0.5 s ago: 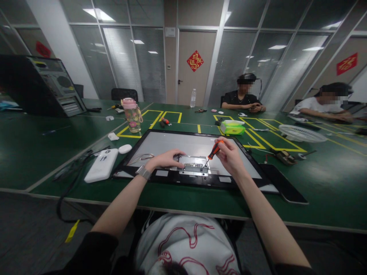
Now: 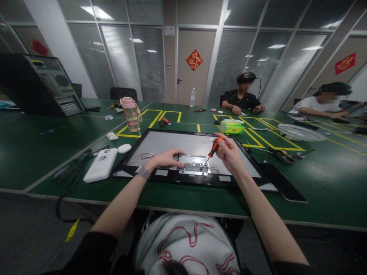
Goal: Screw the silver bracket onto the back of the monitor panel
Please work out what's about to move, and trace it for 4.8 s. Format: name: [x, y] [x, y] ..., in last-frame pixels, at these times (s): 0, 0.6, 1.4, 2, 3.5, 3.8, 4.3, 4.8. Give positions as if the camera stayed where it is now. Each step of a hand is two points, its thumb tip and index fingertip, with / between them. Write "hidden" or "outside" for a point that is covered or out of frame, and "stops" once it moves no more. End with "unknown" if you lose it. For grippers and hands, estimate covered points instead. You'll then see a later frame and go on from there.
orange and black screwdriver: [212, 152] [209, 151] [210, 151] [197, 150] [195, 151] [194, 151] [200, 147] [204, 146]
right hand: [217, 140]/[214, 135] [219, 141]/[213, 130] [212, 144]/[211, 132] [199, 142]/[201, 134] [197, 144]/[199, 135] [197, 145]/[199, 135] [205, 138]/[209, 131] [210, 137]/[215, 130]

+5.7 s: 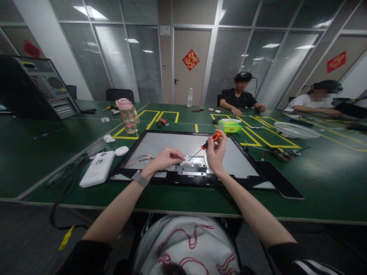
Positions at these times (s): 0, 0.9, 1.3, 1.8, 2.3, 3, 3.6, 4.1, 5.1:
orange and black screwdriver: [205, 146] [204, 147] [204, 146] [204, 146] [203, 146] [201, 148] [198, 150] [192, 153] [188, 151]
left hand: [184, 161]/[185, 162] [184, 161]/[188, 164] [187, 168]/[188, 171] [185, 169]/[184, 171] [180, 169]/[184, 172] [182, 169]/[183, 173] [181, 168]/[183, 171] [180, 157]/[181, 158] [178, 156]/[181, 157]
right hand: [210, 137]/[214, 131] [209, 137]/[213, 132] [209, 137]/[214, 131] [209, 137]/[213, 132] [208, 138]/[212, 132] [205, 141]/[209, 133] [201, 143]/[205, 134] [195, 146]/[197, 138] [192, 145]/[189, 135]

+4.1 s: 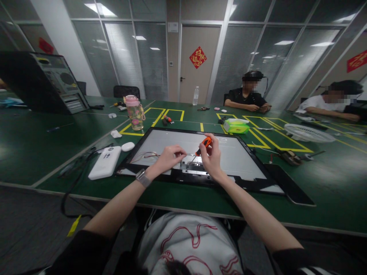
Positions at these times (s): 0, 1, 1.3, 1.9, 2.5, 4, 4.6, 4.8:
left hand: [186, 155]/[187, 157] [183, 154]/[186, 156] [181, 150]/[185, 150] stops
right hand: [201, 145]/[204, 136] [198, 144]/[196, 134] [196, 141]/[195, 136] [202, 138]/[199, 137] [204, 139]/[200, 135] [201, 141]/[198, 134] [205, 138]/[201, 134] [206, 138]/[201, 133]

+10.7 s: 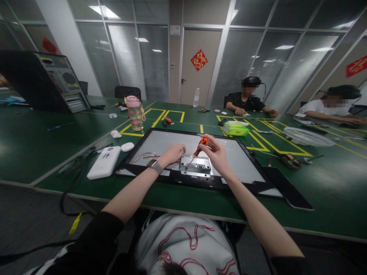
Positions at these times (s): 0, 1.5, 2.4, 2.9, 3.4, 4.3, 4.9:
orange and black screwdriver: [197, 151] [210, 150] stops
right hand: [200, 145]/[199, 137] [209, 143]/[211, 133] [207, 145]/[208, 137] [213, 137]/[211, 136] [214, 137]/[211, 136] [212, 138]/[209, 133] [215, 135]/[208, 134]

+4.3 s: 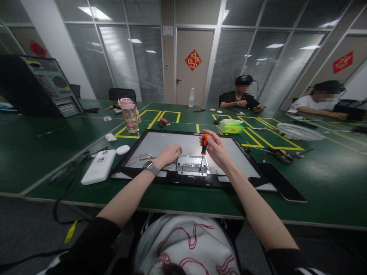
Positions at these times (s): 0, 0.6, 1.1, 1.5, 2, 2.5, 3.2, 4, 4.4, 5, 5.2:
right hand: [207, 137]/[203, 132] [209, 134]/[203, 134] [208, 136]/[205, 136] [208, 136]/[204, 135] [205, 138]/[200, 132] [205, 139]/[202, 133] [208, 136]/[205, 134] [209, 136]/[206, 137] [209, 135]/[203, 134] [211, 136]/[208, 141] [211, 137]/[206, 139]

